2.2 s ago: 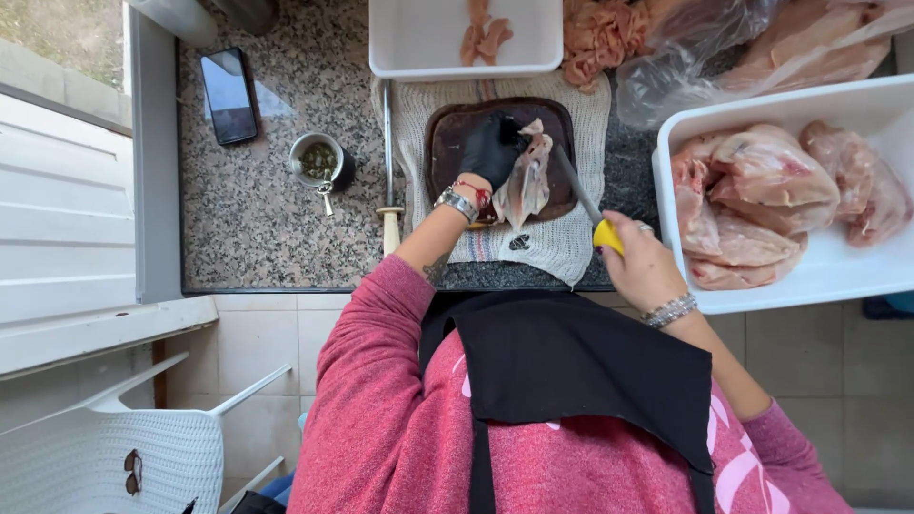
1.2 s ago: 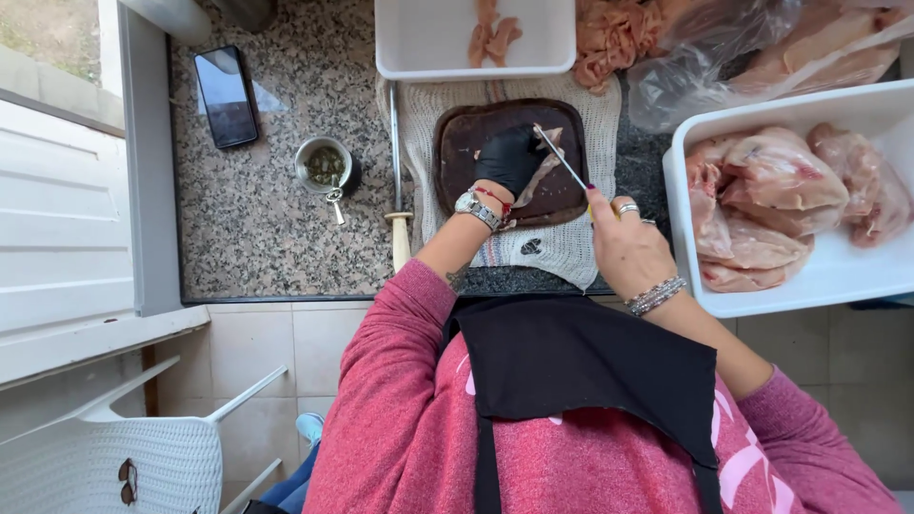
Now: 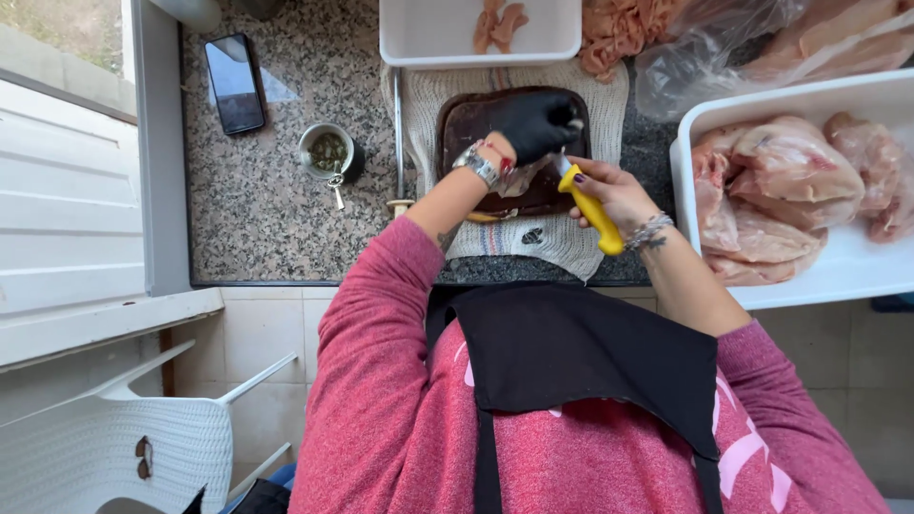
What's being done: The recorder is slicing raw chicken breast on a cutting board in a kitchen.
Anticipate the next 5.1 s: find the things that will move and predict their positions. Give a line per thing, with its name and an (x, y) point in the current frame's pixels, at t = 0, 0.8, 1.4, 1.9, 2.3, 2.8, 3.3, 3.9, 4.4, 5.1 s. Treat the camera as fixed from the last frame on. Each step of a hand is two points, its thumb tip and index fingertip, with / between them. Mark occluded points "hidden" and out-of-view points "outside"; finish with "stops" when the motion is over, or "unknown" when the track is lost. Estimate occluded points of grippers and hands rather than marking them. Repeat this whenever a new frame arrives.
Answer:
yellow-handled knife: (574, 183) (615, 136) (615, 200) (628, 241) (619, 233) (625, 241) (622, 222) (815, 281) outside outside
chicken breast bone carcass: (523, 171) (525, 148) (539, 157) (539, 157) (539, 157) (539, 157) (546, 161) (715, 192) outside outside
small chicken meat scrap: hidden (574, 94) (567, 157) (563, 201) (560, 196) (563, 75) hidden hidden hidden hidden
left hand: (578, 131)/(574, 112) (577, 64)/(560, 53) (574, 107)/(563, 91) (548, 221)/(540, 204) (547, 209)/(536, 200) (567, 74)/(544, 76) (551, 160)/(540, 141) (718, 173)/(706, 146) outside (836, 85)/(826, 68)
right hand: (581, 178)/(571, 158) (617, 175)/(609, 152) (633, 216)/(622, 188) (641, 269)/(637, 238) (633, 263)/(625, 237) (636, 271)/(637, 237) (624, 255)/(632, 219) (814, 304)/(832, 277) outside outside

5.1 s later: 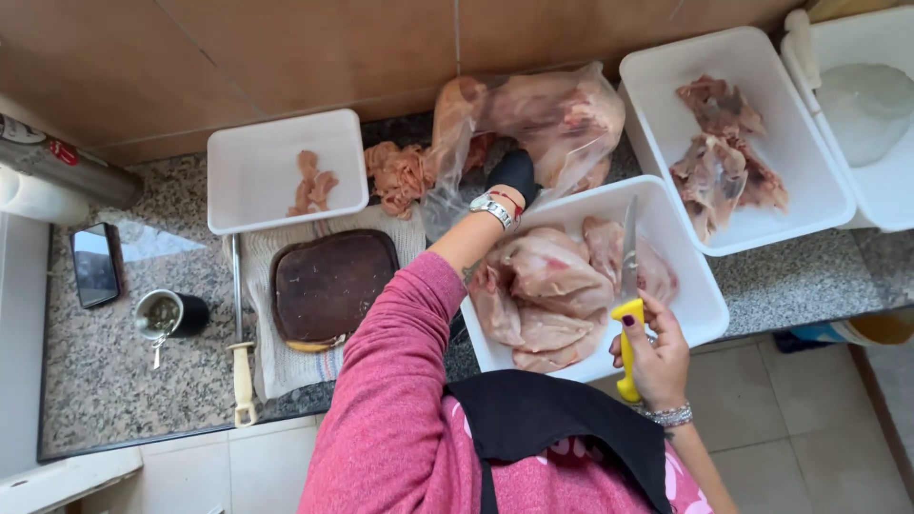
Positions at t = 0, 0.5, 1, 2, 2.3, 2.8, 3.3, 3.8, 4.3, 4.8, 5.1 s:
yellow-handled knife: (628, 300) (614, 304) (643, 309) (452, 291) (422, 298) (412, 290) (431, 307) (378, 311) (372, 267) (391, 293) (381, 296)
whole bone-in chicken breast: hidden hidden hidden (359, 215) (330, 264) (353, 269) (336, 274) (305, 288) (322, 279) (329, 257) (325, 261)
piece of chicken skin: hidden hidden hidden hidden hidden hidden (358, 205) (328, 214) (340, 208) (304, 251) hidden
left hand: (533, 182)/(525, 171) (541, 164)/(531, 162) (524, 128)/(524, 131) (370, 151)/(370, 178) (310, 238)/(322, 235) (378, 232)/(357, 219) (355, 215)/(353, 213) (327, 221)/(331, 221) (342, 229)/(343, 225) (291, 258)/(272, 245) (342, 291)/(336, 239)
right hand: (635, 315)/(642, 289) (618, 320)/(628, 293) (644, 329)/(651, 300) (450, 314)/(461, 288) (422, 313)/(435, 288) (415, 307)/(423, 279) (424, 331)/(442, 310) (389, 337)/(410, 331) (371, 289)/(395, 285) (382, 316)/(399, 319) (373, 318)/(387, 319)

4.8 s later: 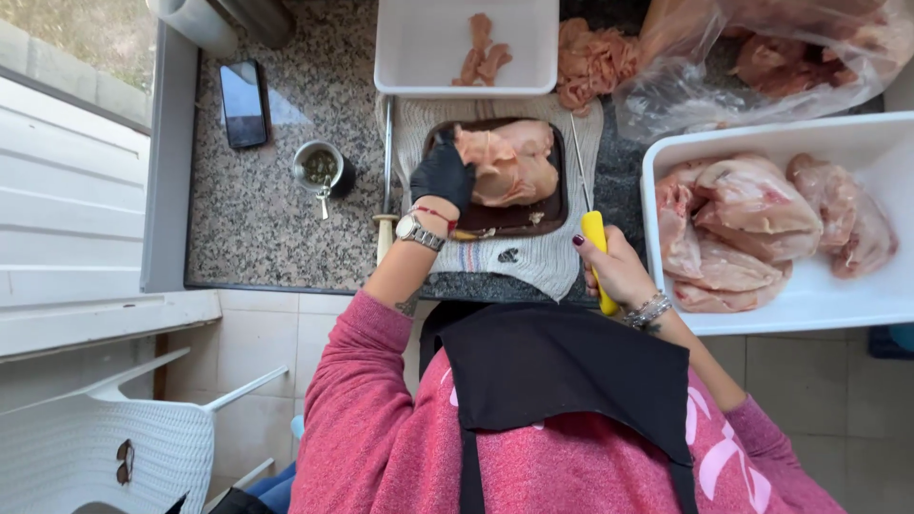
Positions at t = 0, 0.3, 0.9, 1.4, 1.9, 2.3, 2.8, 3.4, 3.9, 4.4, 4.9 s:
yellow-handled knife: (590, 214) (583, 217) (583, 220) (555, 174) (559, 181) (629, 226) (575, 213) (553, 271) (581, 243) (578, 252) (578, 234)
whole bone-in chicken breast: (511, 163) (508, 166) (516, 167) (520, 180) (511, 165) (519, 166) (531, 170) (525, 171) (517, 172) (515, 173) (524, 149)
piece of chicken skin: (486, 151) hidden hidden hidden (492, 162) (489, 164) (485, 167) (480, 171) (417, 166) (459, 199) (501, 213)
left hand: (473, 157)/(452, 139) (516, 202)/(528, 143) (513, 202)/(524, 180) (508, 186)/(509, 175) (482, 137)/(489, 129) (512, 181)/(521, 166) (518, 141)/(517, 127) (473, 126)/(459, 105) (513, 166)/(495, 151) (467, 162)/(464, 171) (502, 200)/(491, 182)
right hand: (580, 238)/(588, 244) (576, 239)/(579, 242) (578, 243)/(586, 247) (561, 184)/(577, 185) (566, 187)/(582, 194) (636, 233)/(637, 255) (576, 218)/(578, 237) (563, 277)/(573, 288) (580, 252)/(585, 274) (578, 256)/(585, 283) (575, 262)/(591, 247)

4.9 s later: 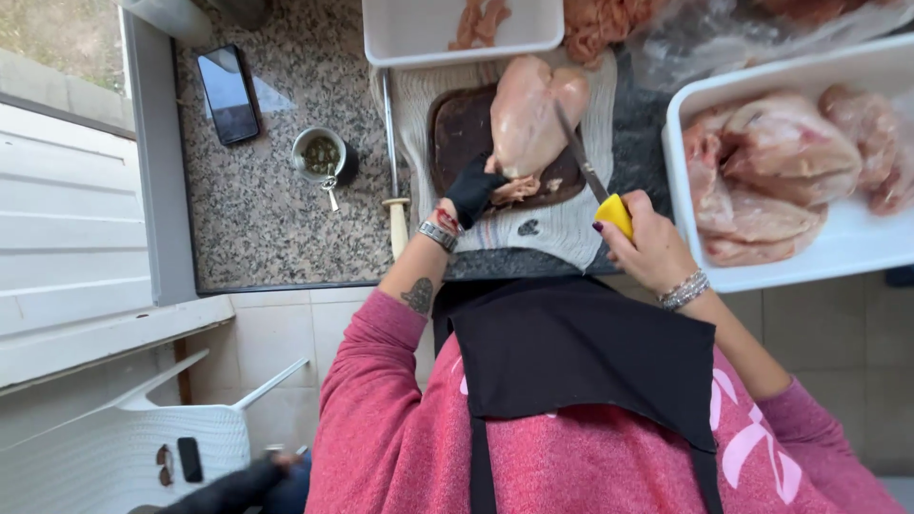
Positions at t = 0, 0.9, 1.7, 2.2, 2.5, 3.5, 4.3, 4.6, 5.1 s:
yellow-handled knife: (604, 200) (549, 192) (614, 212) (671, 240) (691, 248) (597, 177) (570, 157) stops
whole bone-in chicken breast: (533, 116) (531, 111) (549, 122) (549, 122) (549, 122) (522, 142) stops
piece of chicken skin: (514, 186) (507, 188) (484, 201) outside hidden hidden hidden hidden hidden
left hand: (514, 172)/(501, 155) (509, 195)/(499, 198) (483, 201)/(478, 204) outside outside (518, 177)/(498, 120) (517, 150)/(505, 110) (527, 149)/(505, 107) (517, 148)/(499, 108)
right hand: (604, 230)/(618, 212) (547, 201)/(576, 195) (622, 218)/(645, 234) (685, 254)/(702, 274) (708, 271)/(710, 284) (627, 219)/(617, 172) (603, 180)/(587, 149) (592, 181)/(574, 156) (597, 186)/(585, 160)

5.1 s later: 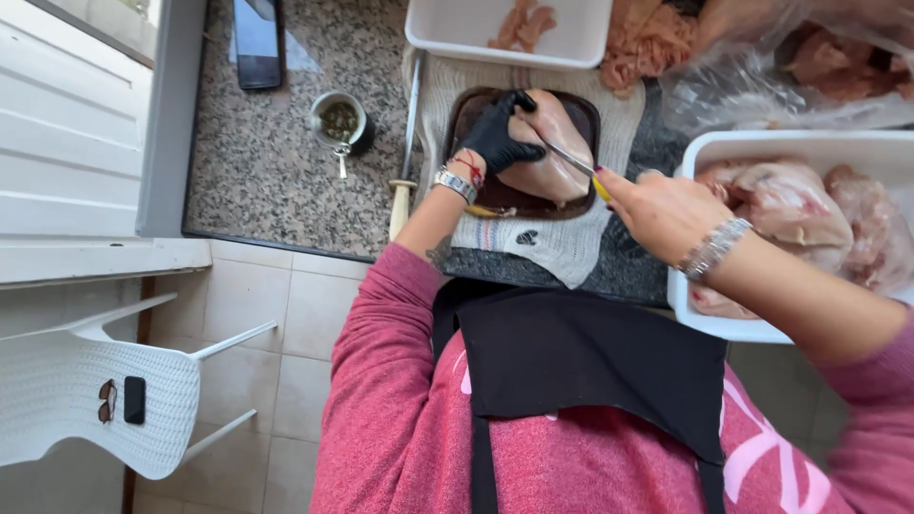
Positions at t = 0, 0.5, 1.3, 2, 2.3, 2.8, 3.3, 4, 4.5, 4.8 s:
yellow-handled knife: (593, 176) (620, 226) (645, 195) (622, 186) (605, 169) (587, 168) (589, 191) (591, 243) (602, 202) (591, 190)
whole bone-in chicken breast: (547, 150) (542, 148) (547, 139) (560, 124) (559, 127) (554, 119) (553, 117) (548, 122) (556, 114) (560, 125)
left hand: (540, 154)/(531, 110) (532, 156)/(527, 112) (591, 206)/(571, 166) (578, 167)/(537, 117) (566, 186)/(543, 103) (566, 170)/(545, 117) (553, 150)/(545, 111) (554, 142)/(551, 132) (541, 168)/(552, 146) (532, 193)/(555, 167)
right hand: (616, 206)/(609, 178) (642, 256)/(633, 225) (663, 238)/(664, 204) (645, 222)/(637, 180) (621, 186)/(621, 168) (609, 186)/(614, 190) (606, 213)/(598, 190) (599, 282)/(608, 241) (599, 225)/(607, 198) (593, 206)/(588, 186)

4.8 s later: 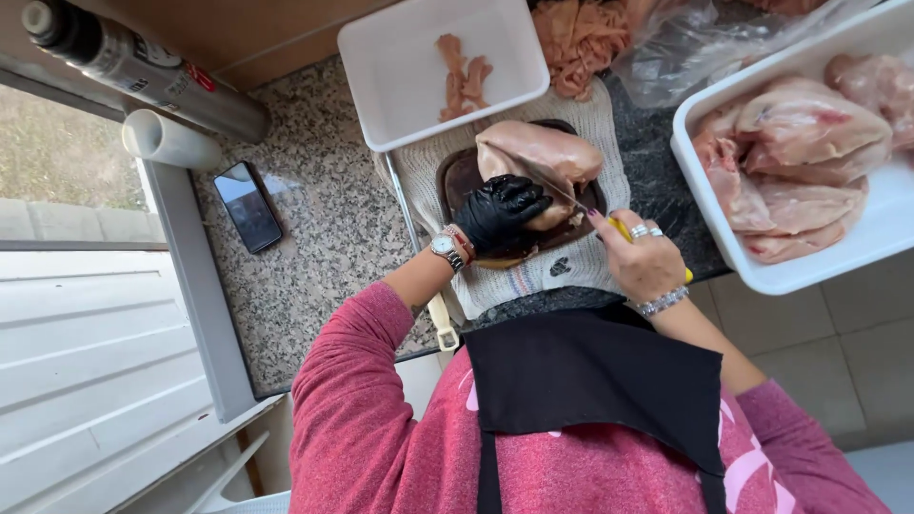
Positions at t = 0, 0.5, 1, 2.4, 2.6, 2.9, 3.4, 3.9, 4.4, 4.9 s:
yellow-handled knife: (596, 217) (628, 248) (584, 203) (633, 270) (611, 245) (573, 203) (564, 208) (606, 245) (552, 205) (591, 243)
left hand: (541, 237)/(551, 204) (531, 228)/(538, 209) (557, 222)/(555, 202) (523, 230)/(532, 204) (525, 184)/(480, 159) (517, 170)/(479, 132) (516, 174)/(482, 132) (511, 176)/(486, 134) (503, 180)/(494, 147) (516, 177)/(512, 148)
right hand: (605, 231)/(591, 214) (630, 257)/(627, 244) (587, 222)/(582, 206) (644, 285)/(636, 267) (620, 264)/(612, 244) (574, 220)/(567, 200) (567, 221)/(558, 204) (611, 257)/(602, 241) (550, 221)/(544, 204) (598, 253)/(587, 239)

